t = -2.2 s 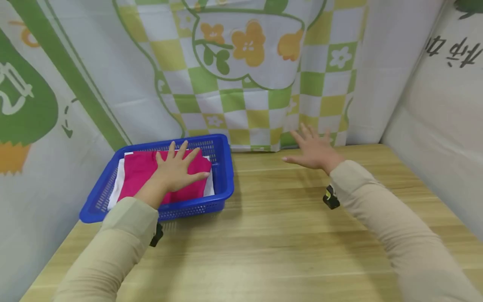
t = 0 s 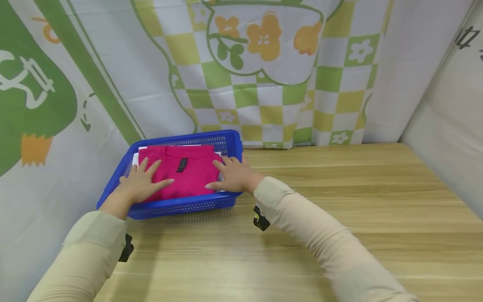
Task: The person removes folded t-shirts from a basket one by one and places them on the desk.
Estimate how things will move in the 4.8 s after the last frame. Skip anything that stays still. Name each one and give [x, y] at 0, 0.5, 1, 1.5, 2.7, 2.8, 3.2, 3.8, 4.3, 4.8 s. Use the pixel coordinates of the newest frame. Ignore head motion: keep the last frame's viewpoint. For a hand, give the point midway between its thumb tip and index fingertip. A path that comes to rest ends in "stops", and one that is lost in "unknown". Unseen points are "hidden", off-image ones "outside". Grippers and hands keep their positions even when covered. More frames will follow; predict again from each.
folded magenta t-shirt with black label: [178, 172] [178, 172] [178, 172] [179, 172] [176, 171] [176, 171] [176, 167] [184, 156] [199, 152] [223, 150]
left hand: [162, 170] [155, 168] [140, 162] [138, 172] [143, 177] [143, 176] [141, 170] [149, 161] [165, 156] [187, 155]
right hand: [205, 172] [200, 176] [203, 167] [202, 172] [203, 173] [204, 173] [206, 166] [215, 153] [231, 149] [253, 147]

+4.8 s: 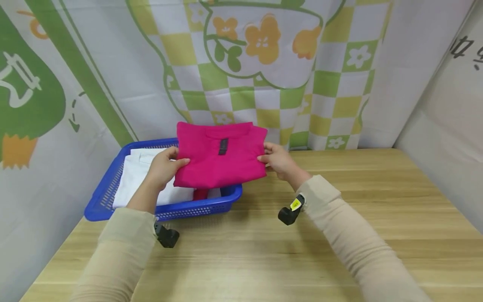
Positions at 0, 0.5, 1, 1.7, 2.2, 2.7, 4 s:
folded magenta t-shirt with black label: [220, 154] [241, 152] [266, 153] [294, 163] [299, 170] [300, 175] [297, 177]
left hand: [182, 158] [202, 154] [227, 152] [256, 158] [261, 163] stops
right hand: [250, 151] [270, 151] [294, 155] [316, 166] [319, 170] [321, 175] [327, 171]

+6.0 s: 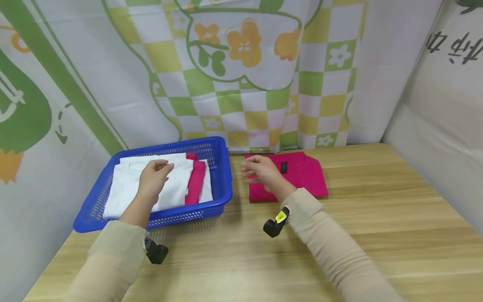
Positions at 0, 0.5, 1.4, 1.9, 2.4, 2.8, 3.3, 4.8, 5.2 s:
left hand: [165, 162] [144, 171] [117, 183] stops
right hand: [236, 164] [222, 166] [190, 171] [183, 177] [176, 182] [174, 185] [173, 188] [182, 186] [184, 184]

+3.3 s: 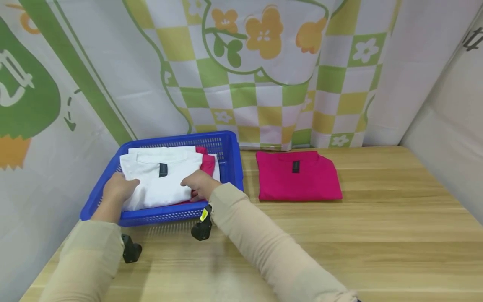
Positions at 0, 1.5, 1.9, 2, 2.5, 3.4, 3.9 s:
folded white t-shirt with black label: [160, 177] [164, 176] [164, 177] [163, 177] [164, 175] [176, 163] [200, 157]
right hand: [180, 182] [190, 180] [192, 178] [193, 177] [197, 172] [211, 157] [236, 153]

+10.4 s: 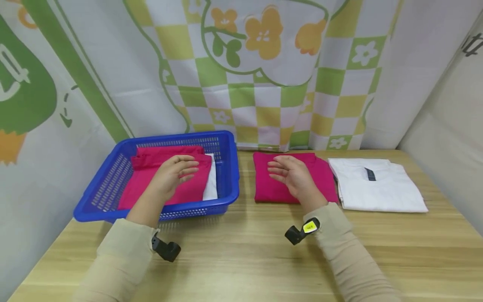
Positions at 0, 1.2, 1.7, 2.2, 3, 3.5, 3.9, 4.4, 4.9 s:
left hand: [189, 160] [135, 170] unknown
right hand: [269, 158] [208, 161] [195, 163] [193, 172] [188, 180] [185, 182] [193, 177] [196, 178] [198, 170]

